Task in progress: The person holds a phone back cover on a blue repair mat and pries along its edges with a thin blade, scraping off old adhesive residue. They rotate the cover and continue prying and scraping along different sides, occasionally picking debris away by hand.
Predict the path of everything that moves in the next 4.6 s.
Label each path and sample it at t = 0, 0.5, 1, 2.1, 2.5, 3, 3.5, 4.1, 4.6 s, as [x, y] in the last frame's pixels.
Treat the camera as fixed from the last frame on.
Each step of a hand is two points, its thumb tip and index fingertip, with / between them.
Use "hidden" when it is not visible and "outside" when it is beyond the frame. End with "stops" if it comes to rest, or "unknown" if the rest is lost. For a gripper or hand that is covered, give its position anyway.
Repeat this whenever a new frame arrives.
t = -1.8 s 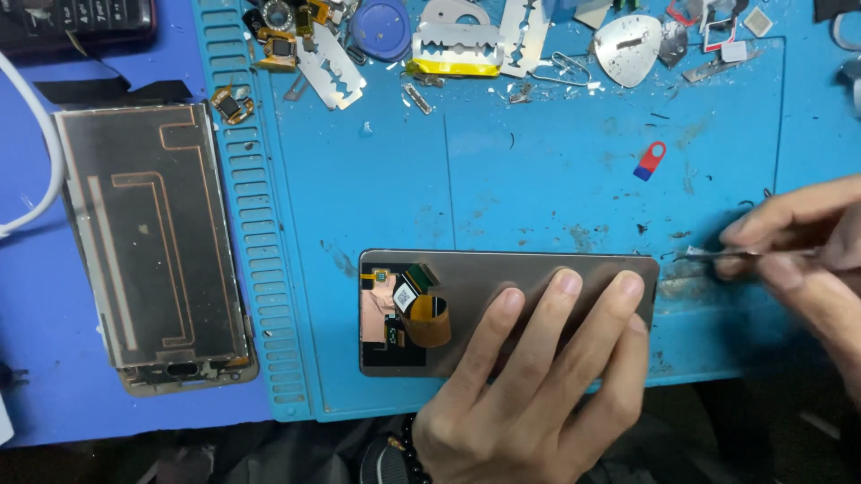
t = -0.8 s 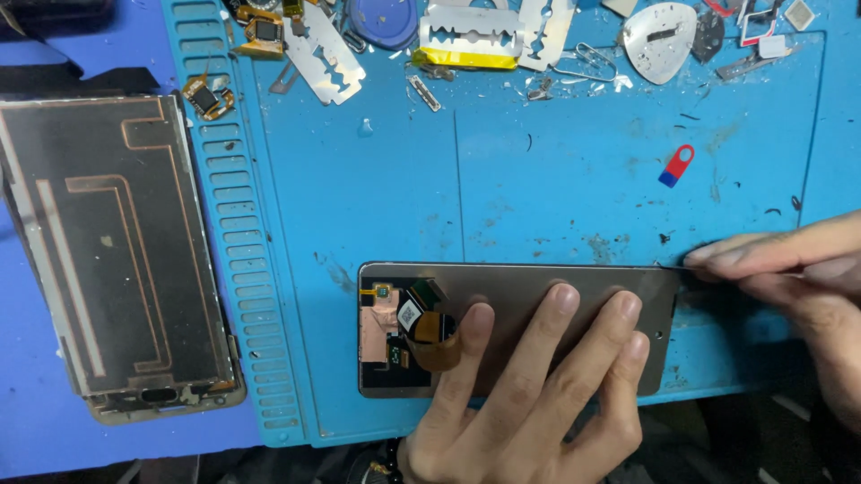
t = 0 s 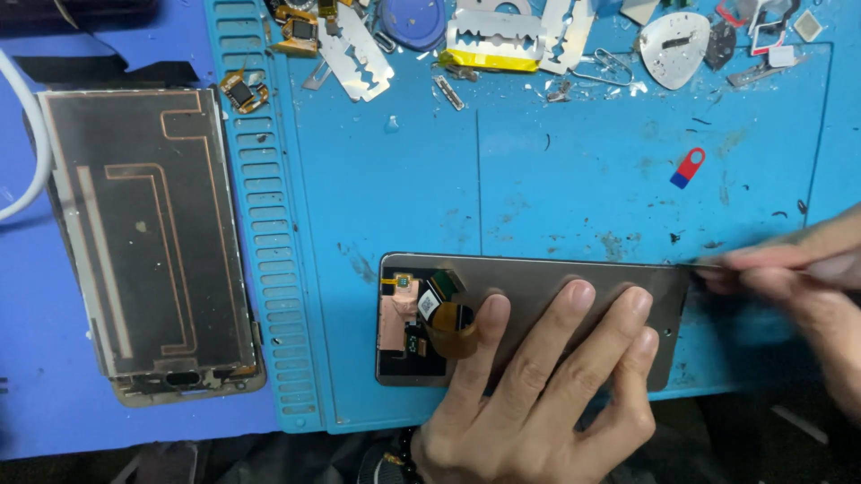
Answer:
gray phone panel with flex cable: [531, 324] [534, 321] [540, 322] [542, 325] [551, 322] [544, 323] stops
left hand: [626, 328]/[622, 352] [631, 326]/[620, 351] [639, 333]/[630, 347] [644, 345]/[642, 341] [640, 346]/[637, 347] [638, 347]/[636, 348] [638, 343]/[632, 343] [630, 343]/[643, 345] [638, 341]/[640, 348]
right hand: [753, 269]/[730, 266] [752, 279]/[719, 263] [736, 279]/[722, 261] [716, 268]/[710, 283] [710, 275]/[705, 277] [701, 287]/[748, 270] [720, 269]/[743, 277] [762, 256]/[731, 251] [738, 259]/[702, 254]

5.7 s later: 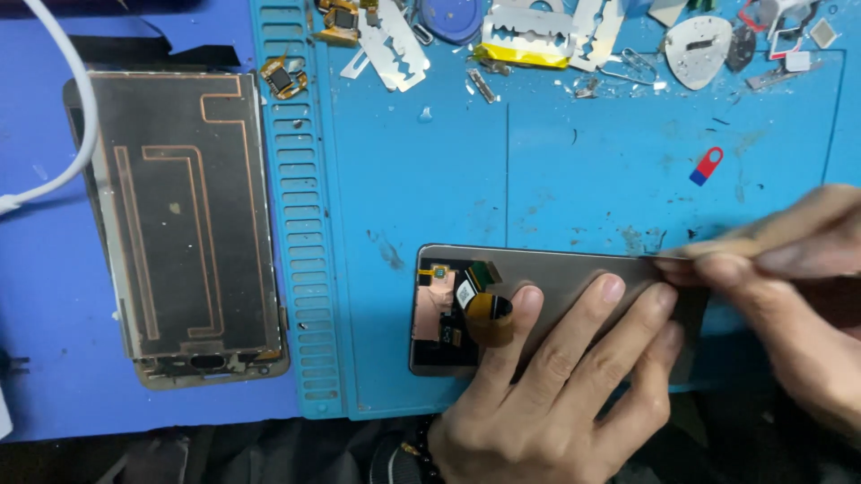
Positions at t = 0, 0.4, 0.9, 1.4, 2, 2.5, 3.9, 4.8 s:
gray phone panel with flex cable: [558, 315] [560, 312] [563, 312] [567, 311] [564, 311] [561, 312] [584, 316] [593, 317]
thin metal craft knife: [757, 262] [755, 262] [758, 262] [760, 262] [747, 279] [747, 268] [780, 278] [793, 271]
left hand: [652, 336]/[647, 337] [657, 340]/[649, 339] [660, 337]/[648, 339] [658, 338]/[648, 338] [645, 348]/[657, 331] [647, 347]/[657, 331] [676, 372]/[693, 347] [649, 341]/[643, 354]
right hand: [714, 256]/[695, 261] [717, 255]/[713, 266] [716, 257]/[719, 270] [718, 252]/[714, 258] [704, 277]/[728, 285] [710, 257]/[737, 276] [742, 273]/[751, 261] [767, 259]/[766, 256]

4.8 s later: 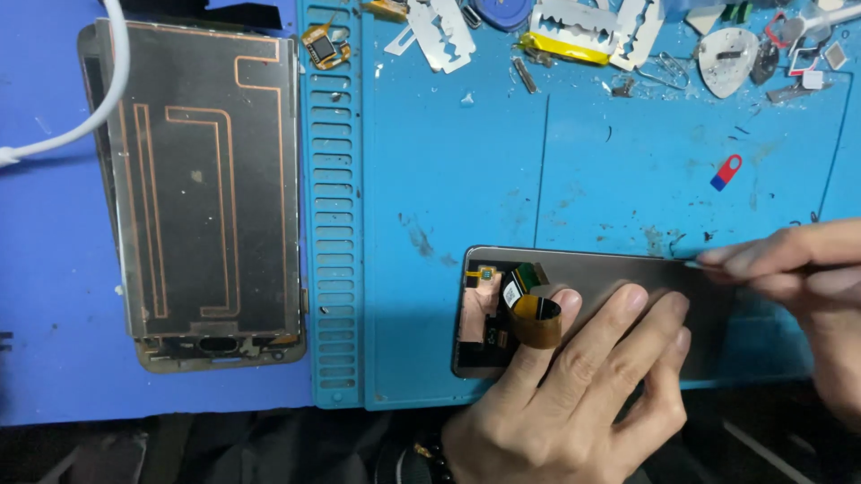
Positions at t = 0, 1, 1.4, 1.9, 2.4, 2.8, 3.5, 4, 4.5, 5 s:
thin metal craft knife: [787, 281] [763, 272] [762, 273] [771, 277] [774, 275] [767, 267] [756, 274] [765, 274] stops
right hand: [762, 268]/[762, 266] [717, 269]/[717, 283] [727, 270]/[714, 277] [725, 276]/[699, 265] [733, 273]/[709, 269] [739, 267]/[713, 259] [724, 273]/[756, 262] [739, 269]/[743, 263] [732, 271]/[768, 261] [726, 266]/[731, 270]

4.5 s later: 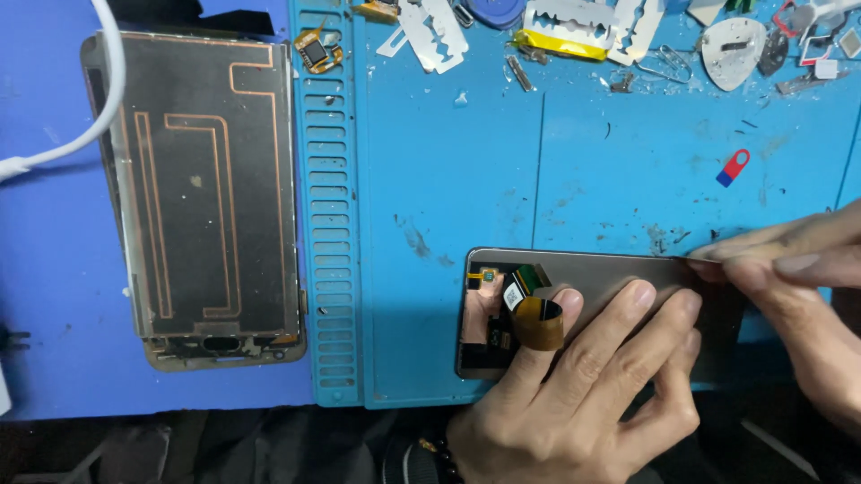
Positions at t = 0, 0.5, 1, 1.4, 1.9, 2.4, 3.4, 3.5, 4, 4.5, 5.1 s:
thin metal craft knife: [775, 270] [773, 267] [754, 269] [765, 269] [761, 273] [760, 273] [776, 255] [774, 254] [769, 263] stops
right hand: [737, 267]/[774, 257] [731, 262]/[737, 267] [718, 267]/[699, 264] [738, 266]/[753, 255] [729, 267]/[748, 273] [730, 280]/[763, 270] [771, 254]/[747, 243] [769, 255]/[764, 240] [767, 262]/[722, 247] [766, 264]/[723, 251] [755, 264]/[742, 251]

